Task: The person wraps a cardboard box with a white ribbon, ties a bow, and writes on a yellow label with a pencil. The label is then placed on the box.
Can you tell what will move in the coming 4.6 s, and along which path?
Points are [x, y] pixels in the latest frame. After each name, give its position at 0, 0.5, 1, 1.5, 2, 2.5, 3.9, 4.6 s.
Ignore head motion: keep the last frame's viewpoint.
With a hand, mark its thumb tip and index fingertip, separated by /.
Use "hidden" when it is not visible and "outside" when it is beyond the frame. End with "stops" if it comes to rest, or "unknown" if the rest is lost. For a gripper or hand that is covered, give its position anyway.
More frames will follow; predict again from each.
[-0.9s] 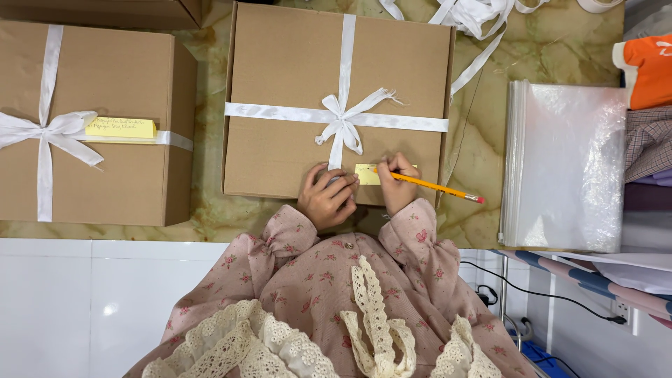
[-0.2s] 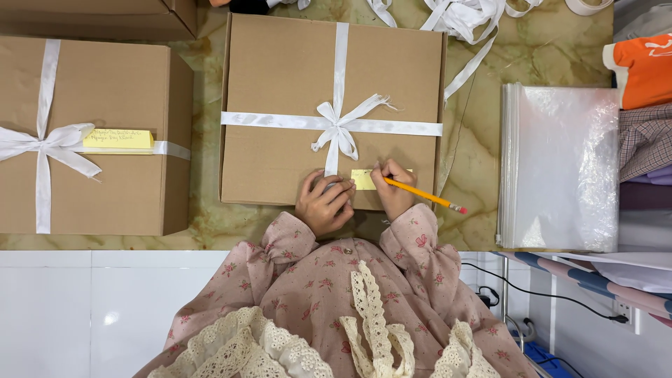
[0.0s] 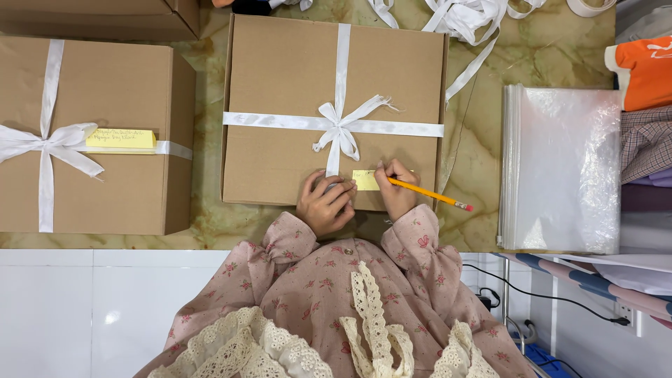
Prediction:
yellow pencil with pink eraser: [424, 191] [424, 191] [426, 193] [427, 195] [430, 193] [442, 193] [439, 196] [446, 197]
right hand: [382, 166]/[390, 185] [383, 168]/[390, 184] [386, 167]/[393, 185] [387, 169]/[394, 186] [390, 170]/[395, 185] [400, 171]/[404, 183] [401, 170]/[405, 185] [404, 166]/[408, 183]

